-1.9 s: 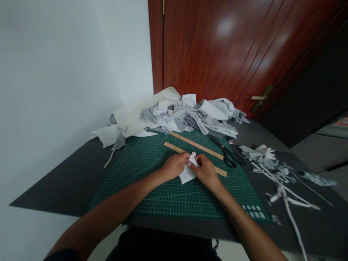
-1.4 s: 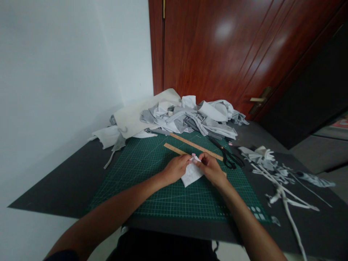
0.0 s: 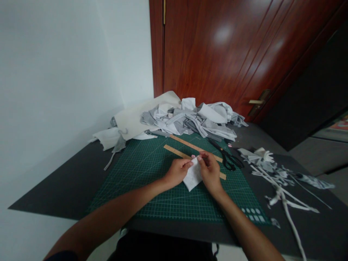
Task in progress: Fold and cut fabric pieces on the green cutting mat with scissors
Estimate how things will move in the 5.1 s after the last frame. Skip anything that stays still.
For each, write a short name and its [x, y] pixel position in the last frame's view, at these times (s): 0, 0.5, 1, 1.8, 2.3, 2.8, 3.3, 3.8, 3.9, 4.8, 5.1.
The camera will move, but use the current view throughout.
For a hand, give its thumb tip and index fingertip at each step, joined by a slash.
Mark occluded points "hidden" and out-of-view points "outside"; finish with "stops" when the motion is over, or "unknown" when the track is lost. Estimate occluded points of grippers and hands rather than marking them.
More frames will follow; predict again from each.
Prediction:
small white fabric piece: [192, 175] [191, 176] [191, 176] [190, 177] [188, 178] [187, 178] [187, 178] [186, 176] [186, 175] [184, 170] [181, 166]
left hand: [193, 163]/[190, 171] [193, 162]/[189, 171] [193, 162]/[191, 171] [194, 164]/[193, 157] [193, 161]/[192, 161] [194, 160]/[192, 160] [194, 161]/[193, 161] [189, 157]/[189, 159] [188, 156]/[188, 158] [183, 151]/[183, 152] [182, 149]/[181, 149]
right hand: [199, 156]/[199, 154] [196, 159]/[195, 158] [195, 159]/[195, 160] [196, 160]/[194, 160] [193, 162]/[192, 158] [194, 163]/[192, 164] [195, 163]/[192, 165] [191, 165]/[190, 162] [191, 164]/[191, 164] [197, 163]/[192, 163] [194, 166]/[187, 166]

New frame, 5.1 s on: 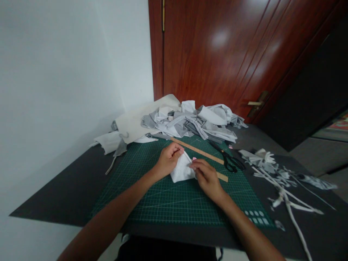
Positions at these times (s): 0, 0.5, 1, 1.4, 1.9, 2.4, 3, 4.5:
small white fabric piece: [183, 168] [184, 166] [185, 166] [187, 168] [179, 169] [174, 162] [183, 176] [189, 188]
left hand: [183, 151]/[183, 152] [183, 150]/[181, 150] [183, 150]/[181, 150] [183, 149]/[180, 149] [178, 145]/[176, 146] [178, 145]/[175, 145] [191, 162]/[191, 164] [181, 164]/[185, 163]
right hand: [196, 168]/[189, 169] [198, 162]/[198, 160] [200, 161]/[199, 161] [203, 162]/[202, 163] [188, 173]/[188, 177] [186, 170]/[193, 165] [189, 174]/[193, 178] [189, 169]/[193, 171]

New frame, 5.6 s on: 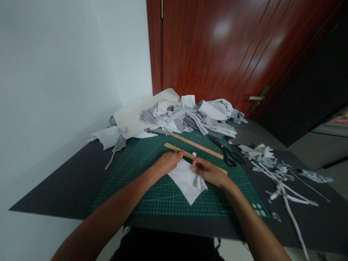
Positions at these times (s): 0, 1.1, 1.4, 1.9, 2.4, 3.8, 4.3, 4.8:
small white fabric piece: [188, 181] [180, 177] [191, 191] [190, 178] [189, 174] [192, 168] [191, 166] [189, 164]
left hand: [177, 157]/[182, 156] [175, 153]/[178, 154] [184, 159]/[187, 159] [180, 153]/[183, 153] [179, 150]/[181, 151] [186, 152]/[187, 154] [185, 149]/[184, 151] [182, 146]/[180, 147]
right hand: [192, 170]/[196, 171] [179, 174]/[186, 158] [182, 172]/[183, 167] [192, 163]/[195, 164] [194, 160]/[192, 162] [198, 155]/[200, 157] [197, 156]/[197, 157] [197, 159]/[198, 159]

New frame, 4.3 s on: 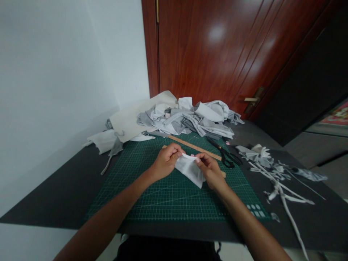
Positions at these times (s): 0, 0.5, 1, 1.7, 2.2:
small white fabric piece: [190, 169] [187, 167] [189, 178] [187, 178] [184, 178]
left hand: [183, 152]/[182, 154] [180, 149]/[178, 149] [192, 164]/[189, 159] [194, 164]/[193, 165] [193, 162]/[191, 164]
right hand: [196, 159]/[195, 159] [195, 162]/[196, 161] [192, 162]/[193, 165] [196, 165]/[193, 165] [195, 168]/[190, 169]

